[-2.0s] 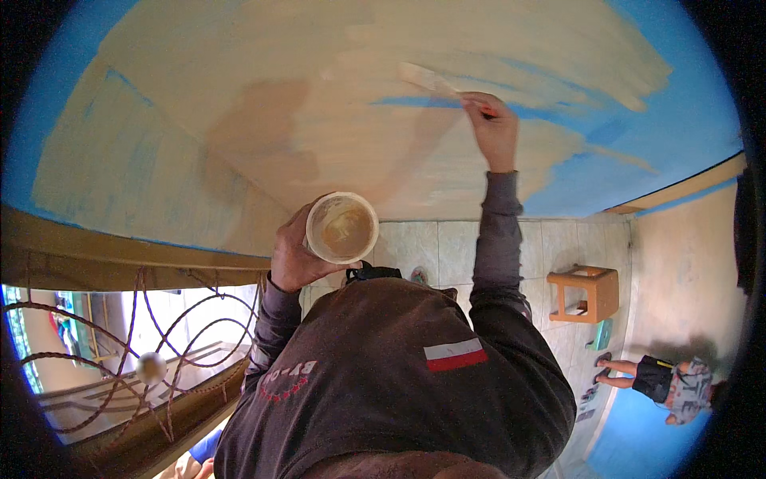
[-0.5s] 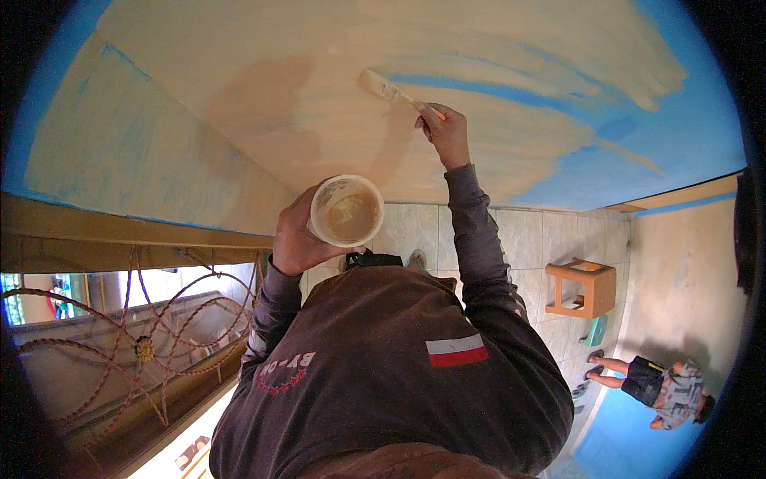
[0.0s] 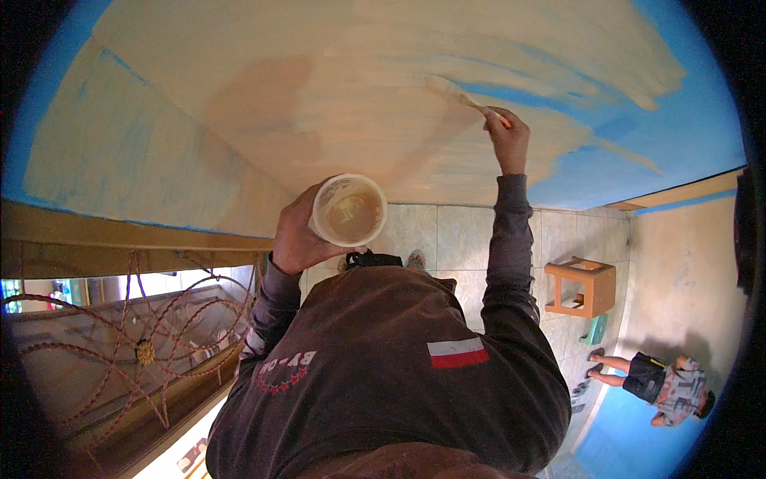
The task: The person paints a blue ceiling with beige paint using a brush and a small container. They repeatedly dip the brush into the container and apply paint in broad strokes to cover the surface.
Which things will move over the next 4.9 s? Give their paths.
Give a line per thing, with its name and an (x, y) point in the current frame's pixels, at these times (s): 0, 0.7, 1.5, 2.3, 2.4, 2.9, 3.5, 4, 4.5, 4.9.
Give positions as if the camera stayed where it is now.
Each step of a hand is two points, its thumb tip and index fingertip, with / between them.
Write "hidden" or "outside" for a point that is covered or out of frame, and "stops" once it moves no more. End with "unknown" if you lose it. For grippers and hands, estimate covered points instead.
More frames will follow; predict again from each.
paintbrush with orange handle tip: (467, 99) (485, 134) (524, 113) (402, 95) (430, 95) (542, 123) (479, 108) (409, 116) (469, 103) (532, 124)
small plastic container of beige paint: (349, 211) (356, 211) (356, 211) (349, 213) (343, 214) (351, 219) (355, 212) (358, 207) (363, 198) (369, 200)
right hand: (488, 111)/(485, 110) (497, 154)/(497, 140) (539, 131)/(541, 122) (422, 105)/(420, 95) (450, 110)/(449, 98) (553, 145)/(557, 139) (458, 134)/(473, 120) (417, 144)/(419, 127) (487, 119)/(486, 108) (545, 142)/(545, 134)

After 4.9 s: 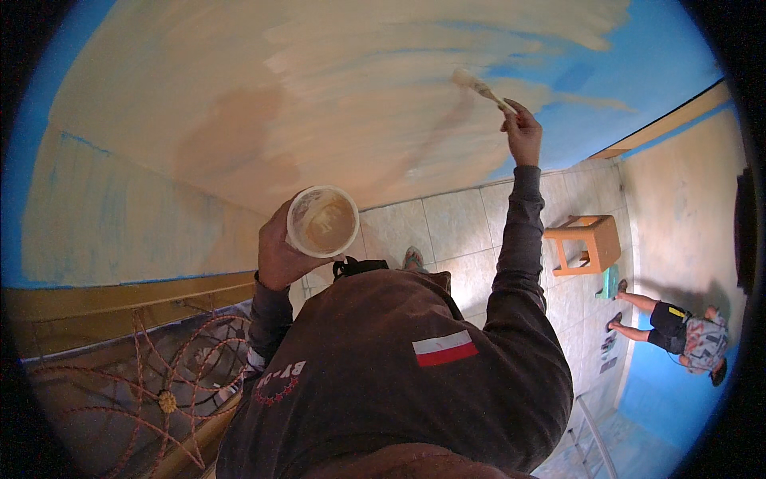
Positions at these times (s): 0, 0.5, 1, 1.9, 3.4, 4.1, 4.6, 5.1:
paintbrush with orange handle tip: (488, 93) (486, 95) (365, 130) (517, 95) (364, 186) (397, 160) (405, 162) (415, 160)
small plastic container of beige paint: (323, 222) (326, 226) (325, 228) (331, 224) (365, 201) (356, 182) (350, 172) (354, 163)
left hand: (344, 254)/(311, 195) (346, 257)/(315, 200) (347, 264)/(312, 203) (350, 256)/(322, 197) (383, 230)/(355, 172) (375, 210)/(342, 166) (372, 199)/(340, 157) (376, 189)/(345, 147)
right hand: (506, 110)/(504, 101) (482, 127)/(490, 113) (383, 155)/(382, 139) (519, 121)/(525, 111) (377, 185)/(368, 179) (416, 156)/(418, 147) (425, 160)/(427, 155) (443, 161)/(442, 154)

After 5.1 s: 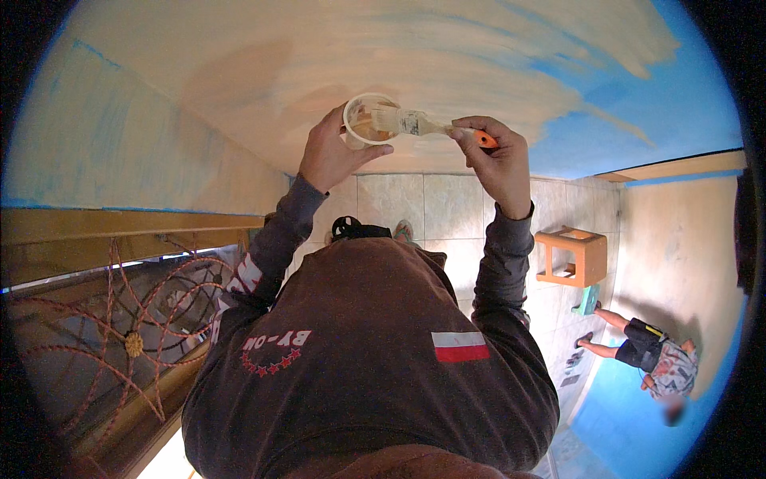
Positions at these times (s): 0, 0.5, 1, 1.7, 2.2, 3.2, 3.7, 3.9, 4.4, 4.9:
paintbrush with orange handle tip: (431, 127) (446, 136) (471, 127) (506, 83) (583, 112) (513, 90) (518, 109) (434, 85) (538, 112) (444, 72)
small plastic container of beige paint: (371, 121) (377, 122) (407, 111) (411, 83) (358, 122) (313, 167) (312, 173) (312, 169) (306, 175) (307, 172)
left hand: (387, 149)/(365, 105) (395, 150)/(374, 106) (425, 138)/(406, 99) (431, 110)/(403, 70) (373, 153)/(348, 102) (335, 194)/(306, 147) (332, 200)/(305, 151) (332, 198)/(306, 148) (326, 202)/(298, 155) (326, 200)/(299, 151)
right hand: (457, 133)/(457, 127) (477, 144)/(474, 138) (500, 145)/(494, 137) (523, 105)/(525, 96) (594, 135)/(596, 128) (535, 114)/(537, 104) (535, 138)/(538, 127) (457, 104)/(458, 94) (552, 135)/(555, 127) (466, 90)/(467, 81)

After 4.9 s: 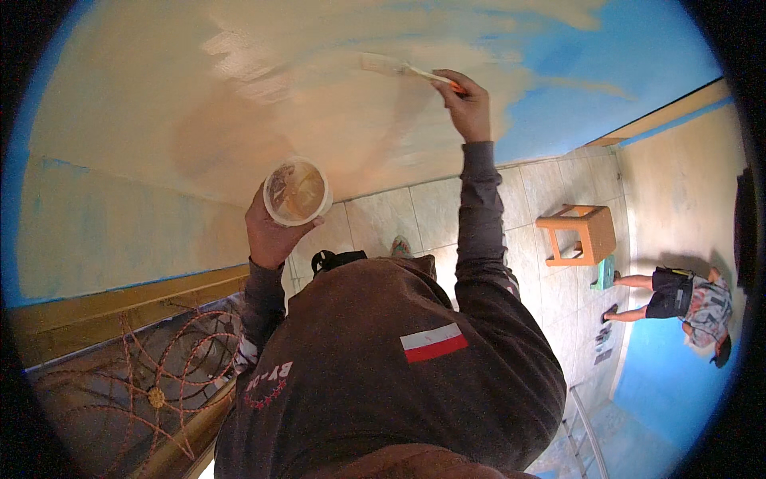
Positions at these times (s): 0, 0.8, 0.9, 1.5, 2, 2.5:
paintbrush with orange handle tip: (412, 69) (382, 95) (355, 87) (530, 85) (348, 63) (510, 61)
right hand: (437, 82)/(437, 74) (391, 103)/(390, 93) (376, 96)/(376, 86) (545, 105)/(547, 98) (362, 69)/(362, 61) (531, 81)/(533, 77)

